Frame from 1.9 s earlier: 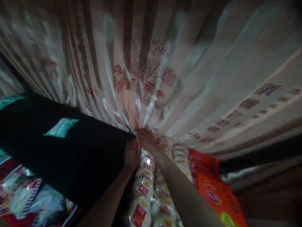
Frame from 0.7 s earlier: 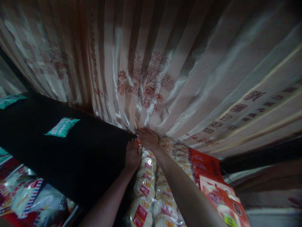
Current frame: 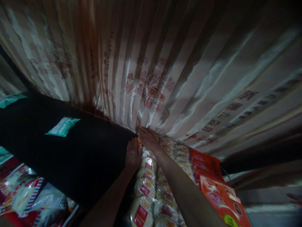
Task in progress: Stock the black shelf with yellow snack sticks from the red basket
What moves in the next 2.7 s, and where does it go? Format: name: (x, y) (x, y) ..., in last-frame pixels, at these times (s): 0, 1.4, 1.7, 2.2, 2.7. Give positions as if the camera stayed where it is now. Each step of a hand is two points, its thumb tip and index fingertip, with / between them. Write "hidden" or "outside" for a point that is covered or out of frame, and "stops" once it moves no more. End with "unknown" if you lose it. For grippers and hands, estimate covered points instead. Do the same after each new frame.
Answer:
left hand: (140, 146)/(138, 139) (134, 152)/(139, 145) (141, 172)/(149, 163) outside outside
right hand: (139, 134)/(138, 130) (146, 147)/(141, 143) (147, 170)/(139, 163) outside/(153, 217) outside

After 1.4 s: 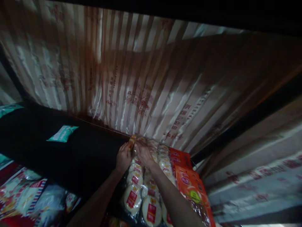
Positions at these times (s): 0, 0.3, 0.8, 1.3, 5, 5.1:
left hand: (127, 150)/(131, 145) (133, 160)/(138, 154) (138, 202)/(145, 193) outside outside outside
right hand: (136, 144)/(132, 143) (137, 156)/(131, 155) (143, 204)/(142, 186) outside outside outside

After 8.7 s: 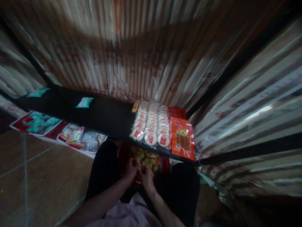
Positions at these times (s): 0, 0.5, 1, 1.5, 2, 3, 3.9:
yellow snack stick packet: (139, 164) (139, 164) (140, 162) (138, 162) (134, 158) (133, 135) (131, 117)
left hand: (138, 164)/(135, 159) (138, 165)/(136, 160) (136, 163)/(137, 160) (135, 166)/(136, 160) (130, 161)/(131, 156) (128, 138)/(129, 136) (127, 120)/(129, 118)
right hand: (138, 167)/(140, 169) (138, 167)/(140, 168) (141, 165)/(140, 166) (140, 165)/(139, 165) (136, 161)/(136, 160) (135, 142)/(132, 139) (131, 123)/(130, 121)

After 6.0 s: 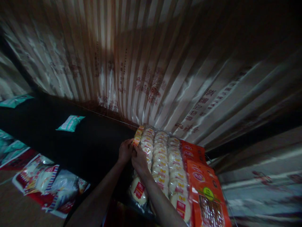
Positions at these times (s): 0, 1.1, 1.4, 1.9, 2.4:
right hand: (135, 152)/(130, 147) (140, 149)/(137, 143) (143, 151)/(142, 143) (142, 151)/(142, 144) (142, 157)/(144, 148)

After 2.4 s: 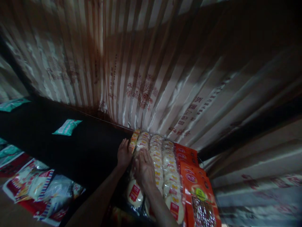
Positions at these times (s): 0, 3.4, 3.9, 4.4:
left hand: (129, 146)/(129, 141) outside outside outside

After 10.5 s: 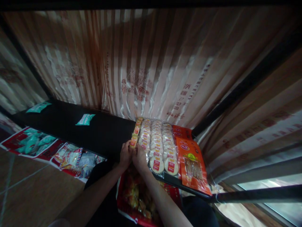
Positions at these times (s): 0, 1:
yellow snack stick packet: (133, 143) (134, 136)
left hand: (131, 146)/(131, 141) (133, 139)/(133, 134)
right hand: (136, 149)/(133, 145) (136, 140)/(133, 142)

